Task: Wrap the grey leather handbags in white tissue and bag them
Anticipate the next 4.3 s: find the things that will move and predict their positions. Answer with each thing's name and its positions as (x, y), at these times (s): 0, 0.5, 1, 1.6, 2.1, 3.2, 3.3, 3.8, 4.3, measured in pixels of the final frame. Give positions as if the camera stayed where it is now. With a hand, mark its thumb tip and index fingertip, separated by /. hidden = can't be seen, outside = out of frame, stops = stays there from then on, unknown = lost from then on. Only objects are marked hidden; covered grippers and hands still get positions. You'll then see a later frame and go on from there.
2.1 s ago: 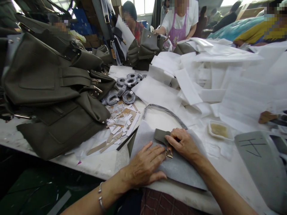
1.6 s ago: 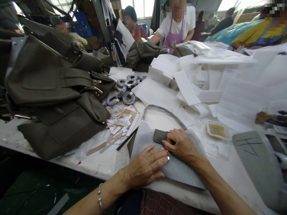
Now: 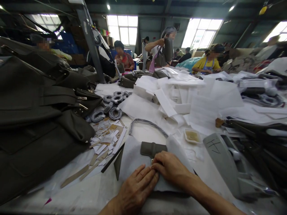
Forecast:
white rectangular foam pad: (165, 103) (164, 102) (165, 105) (143, 151) (152, 160) (153, 168) (153, 168) (157, 169) (157, 163)
left hand: (153, 190)/(160, 175) (156, 184)/(161, 171) (158, 181)/(161, 172) (158, 185)/(161, 172) (152, 182)/(158, 173) (143, 196)/(143, 188) (152, 191)/(155, 177) (154, 185)/(157, 169) (152, 177)/(158, 166)
right hand: (155, 165)/(153, 168) (164, 115)/(164, 110) (167, 113)/(171, 105) (166, 149)/(152, 145) (178, 171)/(158, 163) (173, 176)/(155, 173) (174, 176)/(156, 172) (164, 184)/(159, 166) (163, 174)/(157, 161)

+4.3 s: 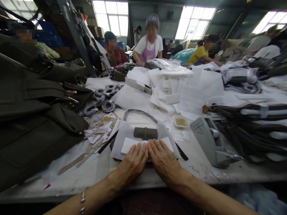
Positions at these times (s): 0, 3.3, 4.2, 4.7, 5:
long strap wrapped in white foam: hidden (185, 171) (169, 159) hidden hidden
left hand: (143, 158)/(148, 148) (143, 161)/(150, 149) (149, 161)/(150, 148) (147, 158)/(150, 149) (147, 158)/(153, 147)
right hand: (153, 154)/(148, 144) (211, 164)/(206, 161) (173, 160)/(177, 154) (173, 159)/(178, 145) (164, 152)/(155, 147)

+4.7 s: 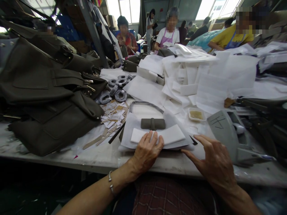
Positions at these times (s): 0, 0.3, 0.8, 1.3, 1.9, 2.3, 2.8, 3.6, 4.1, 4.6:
grey leather handbag covered in tissue: (155, 133) (153, 131) (151, 130) (144, 128) (146, 131) stops
white rectangular foam pad: (158, 136) (155, 136) (155, 134) (144, 132) (147, 133) (148, 128) stops
small plastic tray with yellow contents: (196, 115) (196, 115) (196, 115) (196, 115) (193, 113) (166, 107) (163, 98) (166, 107) stops
pile of white foam and tissue sheets: (195, 79) (195, 79) (195, 79) (195, 79) (195, 79) (195, 79) (195, 79) (198, 73) (200, 65) (208, 60)
left hand: (158, 145)/(161, 137) (158, 144)/(164, 136) (162, 144)/(164, 135) (153, 141)/(157, 132) (153, 142)/(157, 135) stops
right hand: (185, 148)/(191, 136) (176, 141)/(166, 136) (171, 146)/(167, 136) (165, 140)/(158, 134) (199, 117)/(194, 115) (168, 112)/(168, 114) (164, 103)/(165, 105) (175, 96)/(170, 88) (181, 83)/(177, 76) (180, 87)/(178, 76)

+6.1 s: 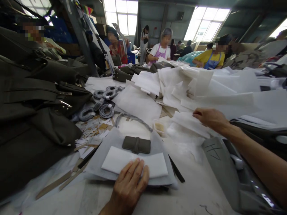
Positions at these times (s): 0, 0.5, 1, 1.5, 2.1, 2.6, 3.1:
pile of white foam and tissue sheets: (204, 96) (194, 100) stops
long translucent tissue strip: hidden (180, 140) (187, 155) outside (152, 174) (147, 169) (147, 166)
right hand: (193, 116)/(193, 117) (173, 137)/(172, 137) (187, 153)/(193, 154) unknown

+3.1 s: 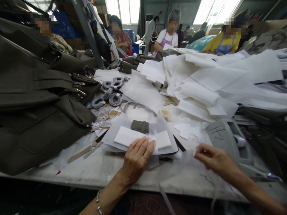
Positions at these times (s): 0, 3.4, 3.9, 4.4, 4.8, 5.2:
white rectangular foam pad: (143, 139) (130, 136) (134, 134) (142, 137) (146, 143) (146, 143)
long translucent tissue strip: (153, 140) (139, 130) (144, 132) (153, 139) (155, 142) (159, 148)
left hand: (146, 150)/(155, 142) (135, 151)/(138, 139) (133, 149)/(141, 137) (145, 149)/(153, 141) (149, 151)/(157, 144) (154, 159)/(161, 151)

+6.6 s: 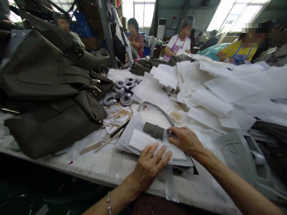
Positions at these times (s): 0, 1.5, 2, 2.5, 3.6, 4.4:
long translucent tissue strip: (168, 146) (172, 149) (175, 166) (176, 164) (176, 152) (176, 157)
left hand: (163, 162)/(171, 154) (164, 163)/(171, 155) (164, 163)/(172, 155) (163, 162)/(173, 155) (162, 166)/(174, 156) (167, 164)/(175, 163)
right hand: (172, 136)/(167, 131) (178, 150)/(172, 145) (185, 196)/(174, 186) (176, 188)/(172, 190) (182, 153)/(179, 154) (184, 166)/(179, 166)

